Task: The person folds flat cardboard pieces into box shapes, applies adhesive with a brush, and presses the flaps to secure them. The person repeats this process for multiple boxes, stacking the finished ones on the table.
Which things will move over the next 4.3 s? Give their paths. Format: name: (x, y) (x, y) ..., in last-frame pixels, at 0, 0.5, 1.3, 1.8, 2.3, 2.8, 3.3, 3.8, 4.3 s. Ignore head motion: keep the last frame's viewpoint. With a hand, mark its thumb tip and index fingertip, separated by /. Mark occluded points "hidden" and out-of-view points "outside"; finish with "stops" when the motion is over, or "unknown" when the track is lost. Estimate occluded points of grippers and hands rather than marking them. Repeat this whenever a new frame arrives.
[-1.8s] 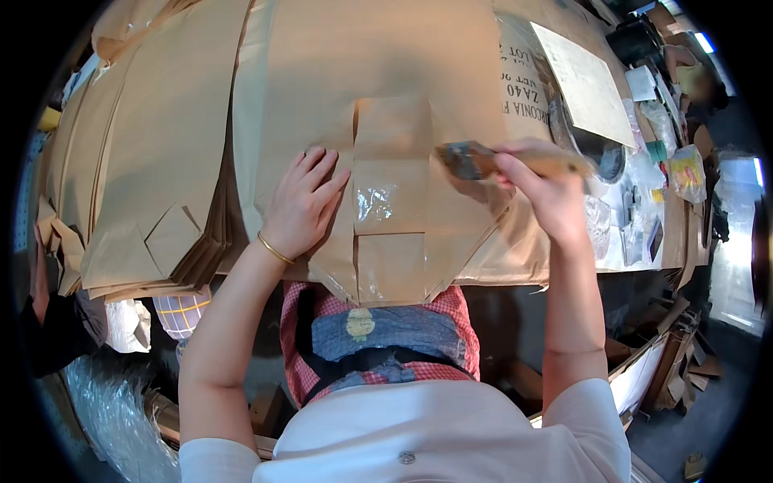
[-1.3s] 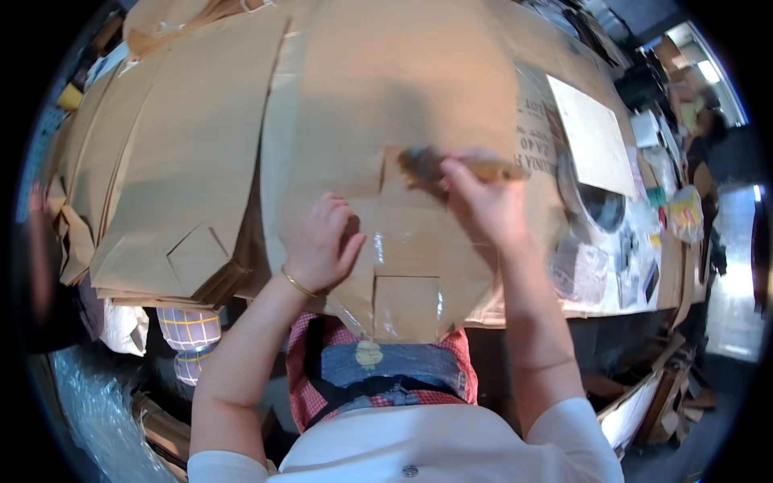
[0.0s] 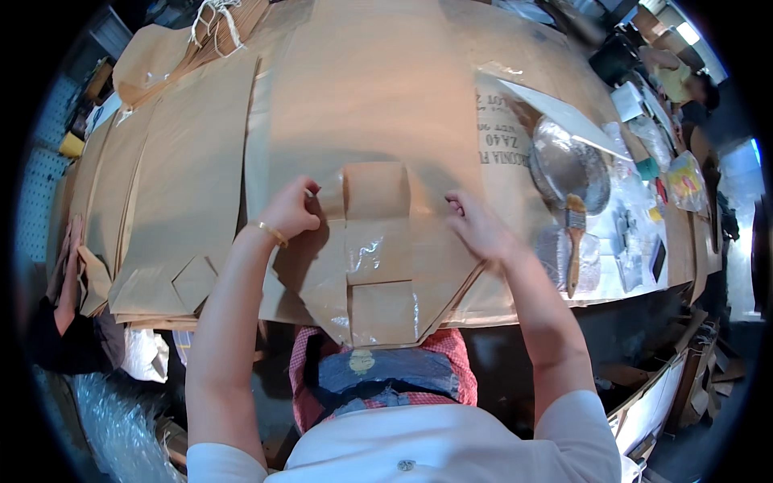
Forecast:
brown paper bag: (374, 139) (377, 173) (375, 175) (377, 186) (375, 179) (371, 182) stops
left hand: (316, 221)/(317, 194) (316, 288)/(334, 260) (314, 281)/(327, 274) (321, 312)/(338, 295) (336, 256)/(323, 256) (307, 239)/(296, 252) (306, 298)/(299, 291) (308, 287)/(301, 291) (336, 258)/(329, 251)
right hand: (452, 222)/(450, 200) (452, 278)/(432, 254) (466, 273)/(464, 288) (440, 312)/(434, 296) (429, 255)/(437, 258) (426, 240)/(444, 250) (437, 239)/(449, 250) (438, 238)/(451, 250) (432, 247)/(441, 252)

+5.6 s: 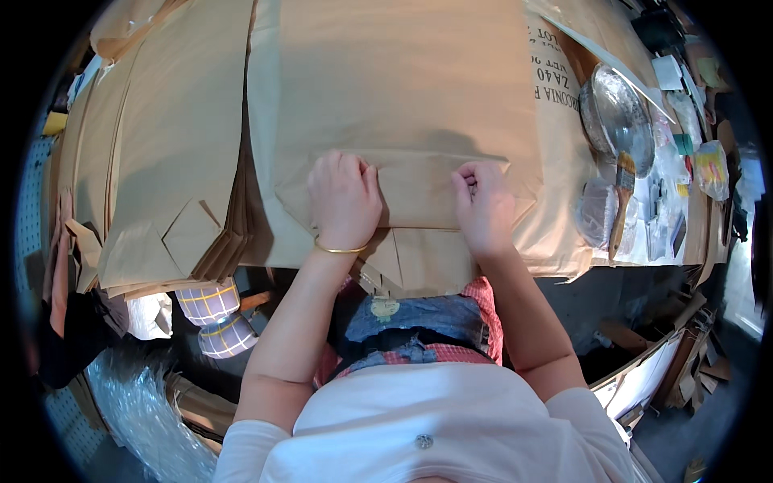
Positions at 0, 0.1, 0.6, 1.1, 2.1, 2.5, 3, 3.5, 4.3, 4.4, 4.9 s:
brown paper bag: (405, 103) (404, 103) (407, 96) (409, 99) (379, 47) (146, 146) (171, 124) stops
brown paper bag: hidden hidden hidden hidden (428, 263) (376, 67) (399, 68) (408, 87) (406, 93) (414, 95) (405, 96)
left hand: (372, 172)/(362, 173) (372, 170)/(361, 168) (392, 227)/(376, 161) (319, 257)/(266, 205) (402, 199)/(396, 180) (137, 254)/(133, 230) (317, 189)/(324, 164) (323, 176)/(330, 163) (346, 184)/(343, 142) (383, 161)/(366, 131) (350, 174)/(362, 153)
right hand: (452, 177)/(458, 176) (457, 179)/(461, 176) (417, 233)/(444, 173) (519, 252)/(542, 229) (487, 225)/(489, 191) (474, 228)/(467, 211) (516, 168)/(521, 146) (498, 173)/(496, 154) (491, 173)/(484, 155) (490, 162)/(484, 150) (385, 194)/(389, 188)

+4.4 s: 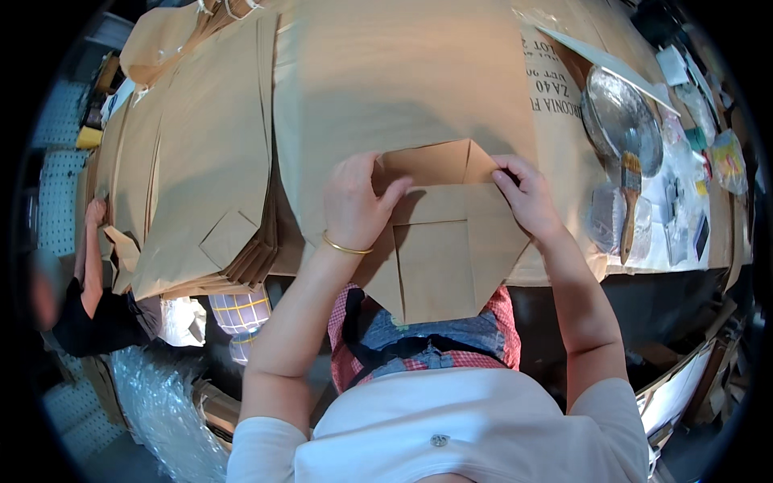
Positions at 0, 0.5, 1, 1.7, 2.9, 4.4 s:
wooden-handled glue brush: (630, 200) (630, 200) (630, 200) (630, 200) (626, 201) (416, 180)
brown paper bag: (417, 118) (406, 120) (395, 131) (409, 131) (429, 88) (394, 116)
left hand: (393, 180)/(376, 154) (363, 192)/(373, 174) (393, 159)/(393, 157) (428, 253)/(422, 250) (371, 248)/(363, 197) (388, 254)/(366, 150)
right hand: (495, 175)/(489, 165) (392, 209)/(397, 203) (418, 182)/(424, 169) (473, 242)/(463, 219) (630, 240)/(620, 216) (393, 183)/(393, 186)

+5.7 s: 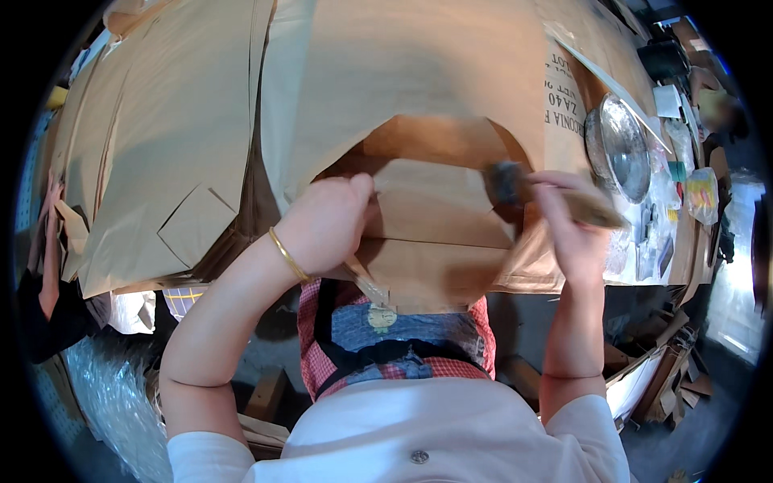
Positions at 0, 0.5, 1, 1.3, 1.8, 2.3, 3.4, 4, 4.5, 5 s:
wooden-handled glue brush: (551, 196) (428, 211) (554, 183) (493, 140) (487, 153) (500, 292) (422, 311) (453, 330) (513, 137) (404, 126)
brown paper bag: (420, 111) (418, 110) (425, 102) (429, 105) (420, 117) (425, 110) (420, 116) (428, 119) (426, 105) (421, 90)
left hand: (368, 216)/(356, 203) (372, 177)/(358, 169) (379, 170)/(380, 172) (411, 194)/(406, 199) (383, 200)/(367, 150) (379, 214)/(378, 157) (380, 186)/(383, 165) (374, 183)/(382, 160) (373, 192)/(382, 168) (377, 195)/(369, 172)
right hand: (543, 190)/(538, 177) (413, 206)/(412, 205) (572, 200)/(556, 185) (525, 160)/(503, 138) (521, 161)/(495, 142) (500, 294)/(496, 279) (432, 329)/(418, 315) (446, 332)/(444, 318) (506, 132)/(510, 134) (396, 119)/(409, 125)

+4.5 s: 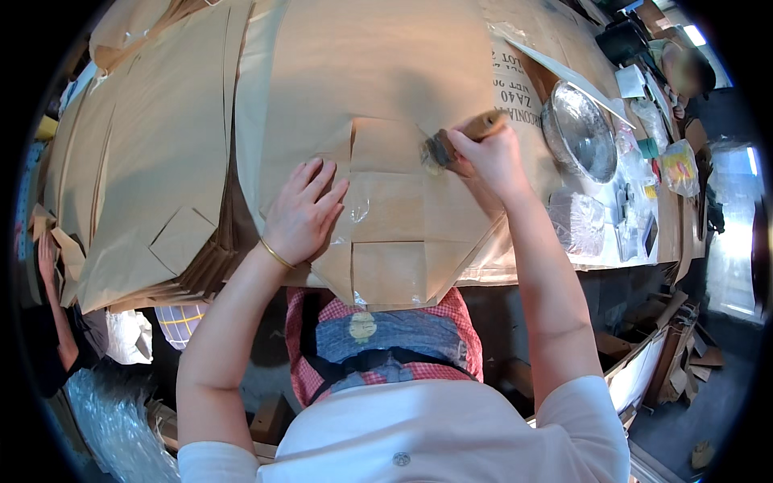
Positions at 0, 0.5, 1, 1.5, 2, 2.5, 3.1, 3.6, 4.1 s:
wooden-handled glue brush: (463, 138) (359, 142) (475, 193) (578, 214) stops
brown paper bag: (377, 121) (370, 107) (390, 97) (377, 100) (381, 122) (381, 130) (377, 131) (378, 119) (369, 110)
left hand: (338, 207)/(343, 184) (341, 209)/(331, 189) (333, 208)/(324, 195) (311, 185)/(307, 152) (301, 209)/(309, 186) (305, 263)/(326, 250) (330, 212)/(316, 216) (355, 230)/(352, 189) (367, 224)/(357, 179)
right hand: (455, 134)/(461, 136) (350, 137)/(364, 141) (477, 200)/(470, 175) (511, 230)/(508, 211) (469, 219)/(450, 194) (470, 269)/(455, 249) (435, 219)/(446, 222) (410, 235)/(424, 199) (474, 202)/(492, 167)

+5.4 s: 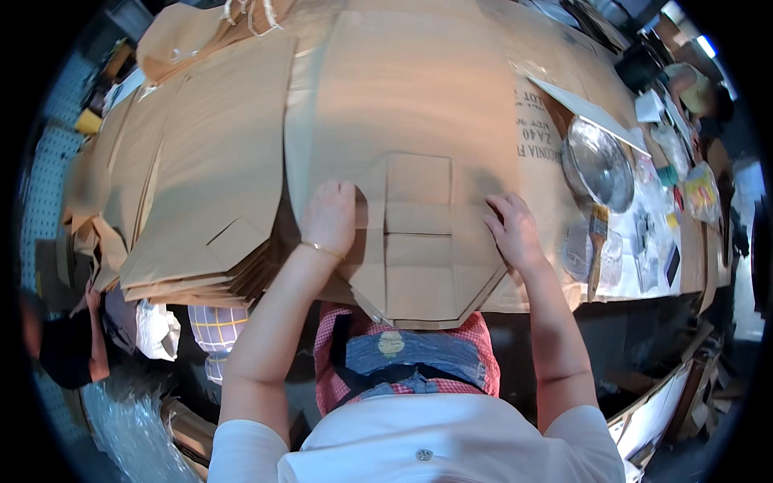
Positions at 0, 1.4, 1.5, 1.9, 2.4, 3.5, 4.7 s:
brown paper bag: (413, 147) (411, 152) (412, 151) (427, 124) (414, 109) stops
left hand: (345, 204)/(346, 198) (346, 231)/(345, 197) (346, 237)/(346, 204) (344, 240)/(340, 207) (356, 241)/(351, 215) (187, 317)/(191, 339) (90, 296)/(101, 290)
right hand: (491, 220)/(492, 200) (482, 245)/(485, 219) (475, 254)/(477, 227) (570, 295)/(563, 296) (530, 297)/(527, 300) (325, 267)/(307, 249) (449, 314)/(454, 296)

